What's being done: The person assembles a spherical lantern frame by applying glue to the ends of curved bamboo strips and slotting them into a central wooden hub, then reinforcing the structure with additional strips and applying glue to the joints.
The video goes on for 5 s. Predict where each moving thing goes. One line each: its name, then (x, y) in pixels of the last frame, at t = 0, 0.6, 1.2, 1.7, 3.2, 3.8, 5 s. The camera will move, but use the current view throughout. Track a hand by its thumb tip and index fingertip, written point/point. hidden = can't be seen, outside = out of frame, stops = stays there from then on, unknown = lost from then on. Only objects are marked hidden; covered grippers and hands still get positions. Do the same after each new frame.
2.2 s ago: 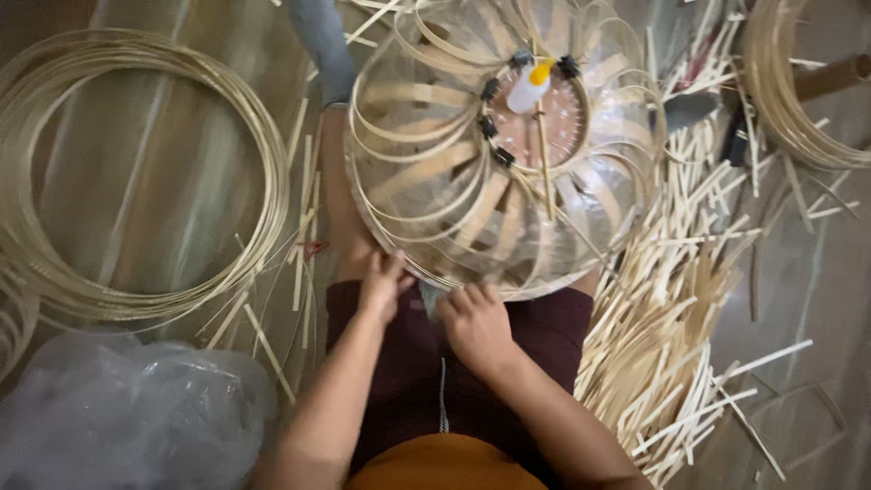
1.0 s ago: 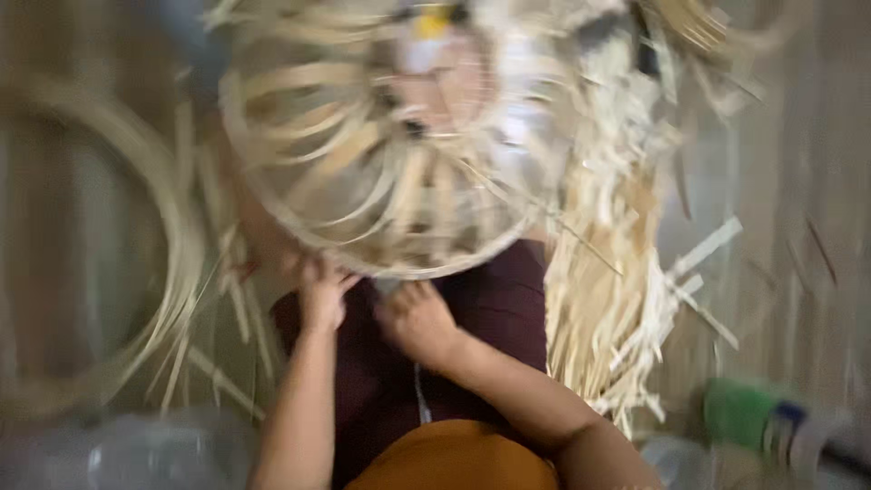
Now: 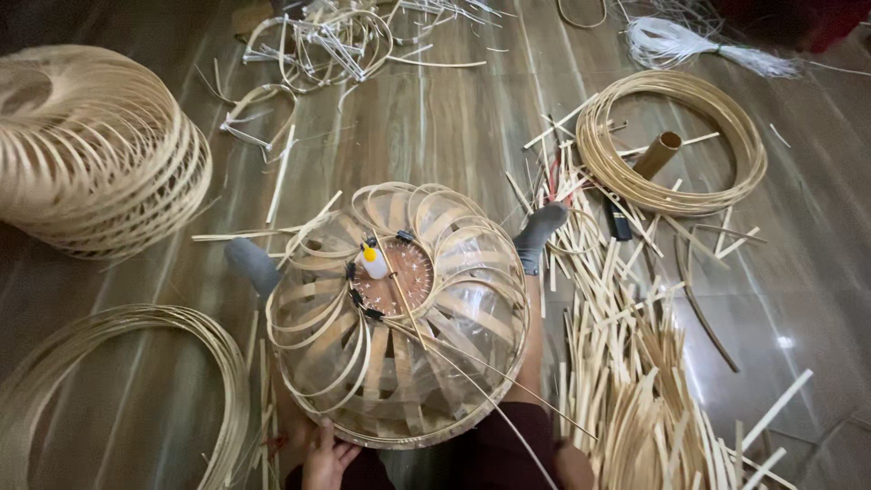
round bamboo lantern frame on its mold: (397, 316) (403, 315) (397, 311) (407, 307) (400, 298) stops
knife with dark wooden handle: hidden hidden hidden (515, 447) (451, 445) (443, 437) (443, 430)
left hand: (325, 416)/(329, 417) (330, 408)/(336, 407) (326, 407)/(334, 403) (366, 422)/(389, 415) (384, 426)/(385, 422) stops
right hand: (558, 438)/(556, 432) (511, 453)/(510, 428) (463, 449)/(450, 417) (508, 446)/(490, 420) (426, 449)/(425, 433) (418, 441)/(418, 426) (419, 438)/(418, 423)

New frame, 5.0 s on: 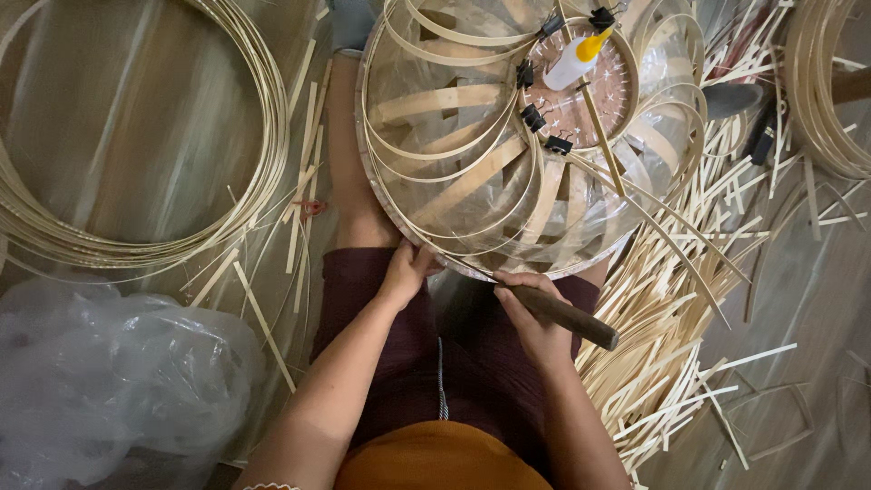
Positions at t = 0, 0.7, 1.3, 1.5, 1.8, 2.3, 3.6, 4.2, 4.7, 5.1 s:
round bamboo lantern frame on its mold: (533, 116) (531, 114) (530, 114) (529, 115) (529, 116) (542, 112) (619, 208) (611, 225) (580, 173) (627, 150)
knife with dark wooden handle: (533, 299) (533, 308) (534, 304) (533, 302) (532, 301) (503, 309) (534, 348) (533, 354) (519, 340) (508, 330)
left hand: (431, 242)/(430, 233) (431, 244)/(431, 234) (431, 246)/(429, 235) (432, 246)/(431, 237) (430, 246)/(428, 233) (422, 248)/(423, 244) (570, 365)/(582, 340) (564, 371)/(579, 351) (525, 321)/(536, 303) (537, 308)/(550, 292)
right hand: (500, 292)/(506, 277) (501, 298)/(507, 286) (505, 298)/(511, 286) (504, 298)/(510, 286) (500, 295)/(506, 283) (468, 295)/(476, 281) (602, 321)/(621, 306) (464, 343)/(464, 337) (577, 194)/(586, 194) (566, 240)/(563, 236)

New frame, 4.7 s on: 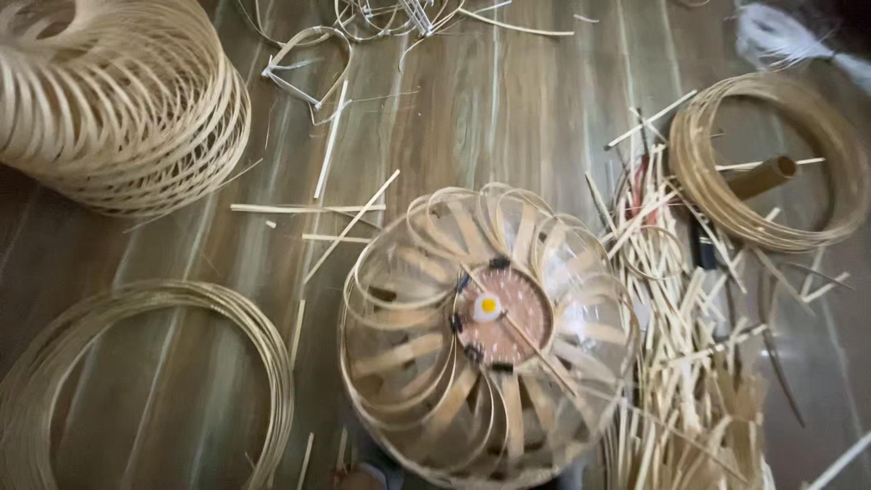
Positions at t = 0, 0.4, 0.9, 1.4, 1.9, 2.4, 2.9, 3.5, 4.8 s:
round bamboo lantern frame on its mold: (487, 338) (530, 319) (583, 437) (551, 467) outside (562, 477) (561, 453) (542, 410) (616, 468)
knife with dark wooden handle: outside outside (501, 466) (495, 489) outside outside outside outside outside
left hand: (490, 489)/(496, 466) (490, 472)/(499, 451) (536, 473)/(541, 453) outside/(535, 473) outside outside outside outside/(492, 481) outside
right hand: (538, 330)/(548, 326) (542, 377)/(543, 372) (522, 436)/(507, 423) (523, 440)/(510, 427) (514, 483)/(506, 466) (672, 471)/(705, 447) outside outside (573, 478)/(572, 464)

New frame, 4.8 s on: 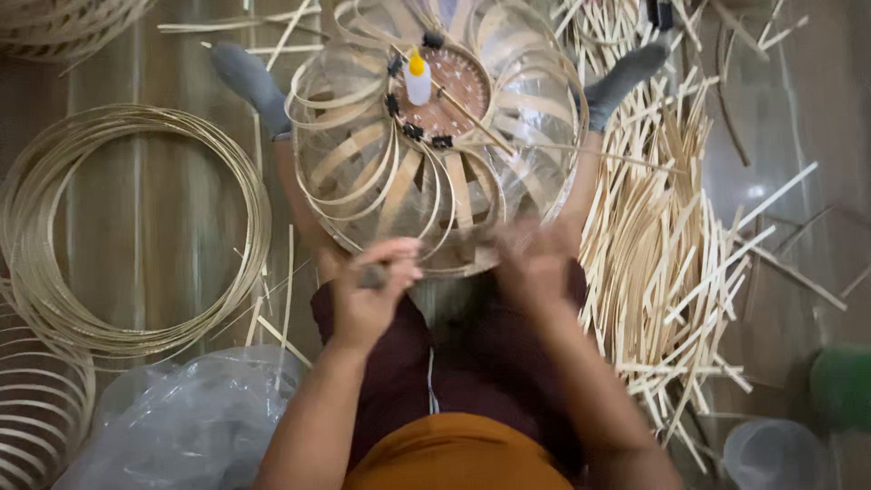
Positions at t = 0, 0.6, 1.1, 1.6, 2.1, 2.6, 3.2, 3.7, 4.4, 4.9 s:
round bamboo lantern frame on its mold: (438, 125) (435, 126) (439, 130) (440, 131) (449, 143) stops
knife with dark wooden handle: (372, 278) (413, 302) (429, 309) (466, 352) (509, 323) (638, 280) outside (682, 288) (566, 322) (571, 311)
left hand: (422, 271)/(426, 253) (442, 286)/(443, 275) (443, 272)/(442, 259) (482, 308)/(485, 298) (512, 320)/(512, 268) (398, 296)/(397, 270) (356, 353)/(366, 318) (374, 262)/(374, 222) (377, 341)/(373, 304) (387, 259)/(361, 245)
right hand: (502, 246)/(500, 234) (566, 233)/(570, 249) (497, 263)/(504, 263) (488, 264)/(495, 262) (472, 273)/(474, 258) (610, 241)/(595, 230) outside (645, 277)/(656, 274) (538, 325)/(550, 325) (546, 306)/(566, 286)

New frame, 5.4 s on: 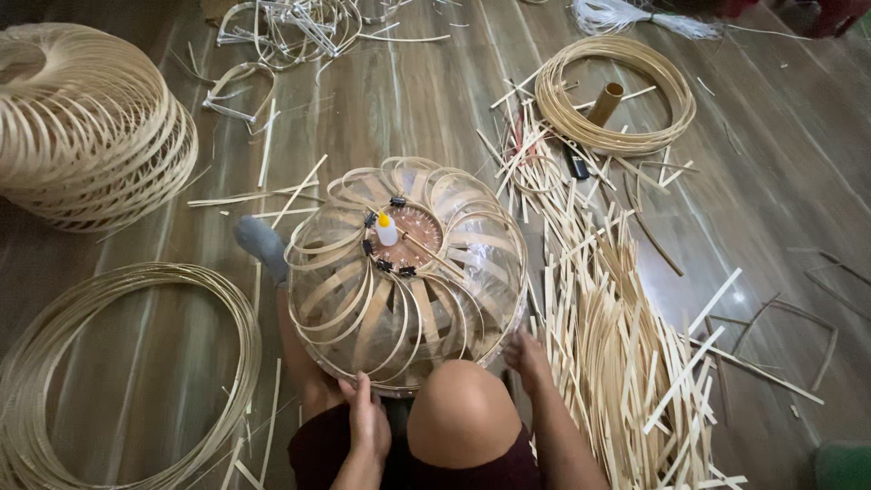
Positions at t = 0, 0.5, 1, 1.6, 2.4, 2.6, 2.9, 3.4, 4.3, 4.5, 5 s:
round bamboo lantern frame on its mold: (407, 276) (406, 262) (405, 266) (403, 258) stops
pair of thin flat bamboo strips: hidden hidden hidden hidden (586, 376) (574, 384) (558, 372) (558, 378) (445, 359) (439, 349) (418, 337)
left hand: (360, 374)/(341, 378) (298, 337)/(293, 337) (328, 361)/(336, 352) (333, 388)/(361, 386) (346, 391)/(364, 386) (348, 395)/(363, 389) (340, 415)/(352, 407) (331, 412)/(350, 407) (394, 319)/(405, 304) (416, 325)/(429, 313) (410, 328)/(419, 318)
right hand: (520, 325)/(510, 328) (470, 360)/(460, 364) (481, 362)/(476, 360) (561, 405)/(571, 397) (576, 401)/(585, 397) (564, 398)/(569, 398) (547, 386)/(558, 391) (549, 391)/(558, 399) (500, 406)/(494, 402) (485, 376)/(475, 379) (451, 371)/(444, 372)

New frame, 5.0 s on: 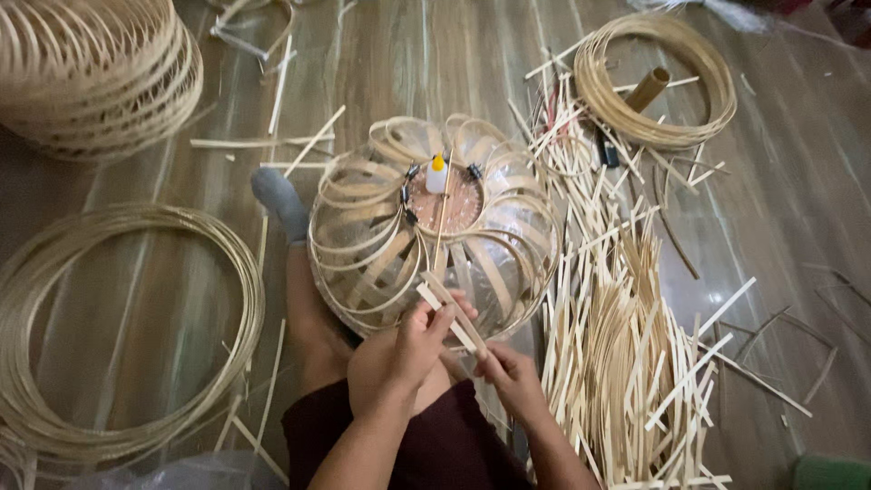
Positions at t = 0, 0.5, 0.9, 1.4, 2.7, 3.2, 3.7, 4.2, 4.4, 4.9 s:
pair of thin flat bamboo strips: (453, 314) (465, 332) (486, 320) (500, 315) (525, 287) (521, 283) (510, 286) (502, 287) stops
left hand: (452, 306)/(461, 296) (420, 288)/(421, 281) (471, 290)/(471, 285) (490, 322)/(488, 285) (472, 289)/(480, 252) (468, 290)/(480, 250) (471, 287)/(478, 250) stops
right hand: (481, 353)/(471, 352) (559, 412)/(558, 407) (523, 371)/(519, 342) (514, 341)/(512, 323) (536, 285)/(534, 273) (532, 280)/(529, 267) (520, 291)/(521, 279) (511, 307)/(512, 295) stops

